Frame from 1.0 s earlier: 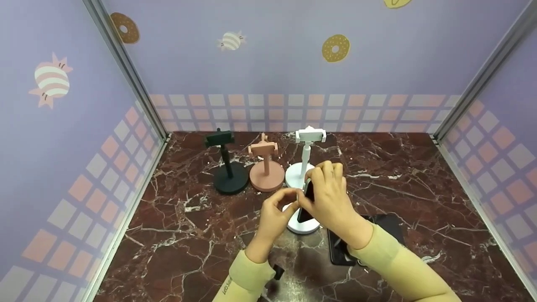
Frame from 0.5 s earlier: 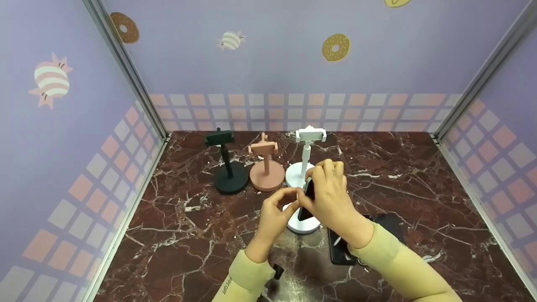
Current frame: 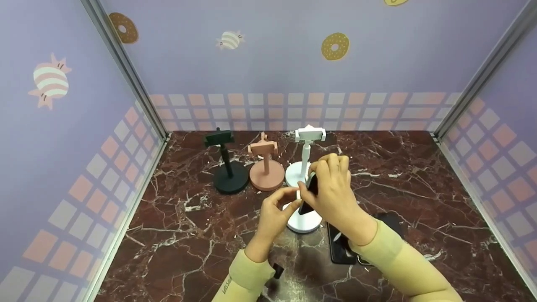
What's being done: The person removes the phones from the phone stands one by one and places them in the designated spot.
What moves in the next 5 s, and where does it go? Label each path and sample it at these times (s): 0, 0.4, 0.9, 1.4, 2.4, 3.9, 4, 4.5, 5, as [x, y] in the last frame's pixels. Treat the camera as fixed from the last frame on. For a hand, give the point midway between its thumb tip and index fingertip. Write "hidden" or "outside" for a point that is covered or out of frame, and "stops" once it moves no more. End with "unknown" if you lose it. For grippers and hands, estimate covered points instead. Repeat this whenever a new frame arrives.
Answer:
black-screened smartphone with green edge: [310, 195] [313, 191] [321, 185] [330, 184] [341, 187] [353, 200] [355, 201] [362, 206] [371, 211]
right hand: [304, 174] [307, 169] [318, 164] [328, 163] [338, 165] [353, 179] [355, 180] [360, 185] [370, 189]

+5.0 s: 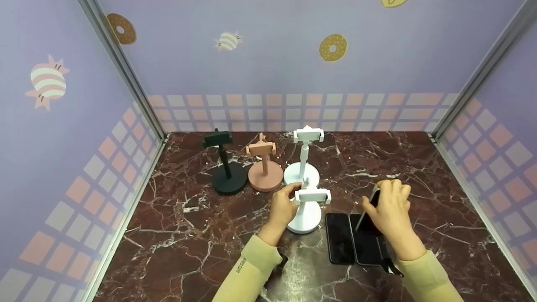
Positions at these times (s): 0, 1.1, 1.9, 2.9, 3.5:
black-screened smartphone with green edge: [369, 211] [410, 231] [420, 236] [415, 237] [414, 237]
white phone stand with round base: [306, 209] [317, 198] [337, 181] [344, 174] [344, 174]
left hand: [300, 185] [310, 176] [333, 159] [339, 153] [340, 152]
right hand: [368, 190] [397, 202] [403, 210] [396, 210] [392, 211]

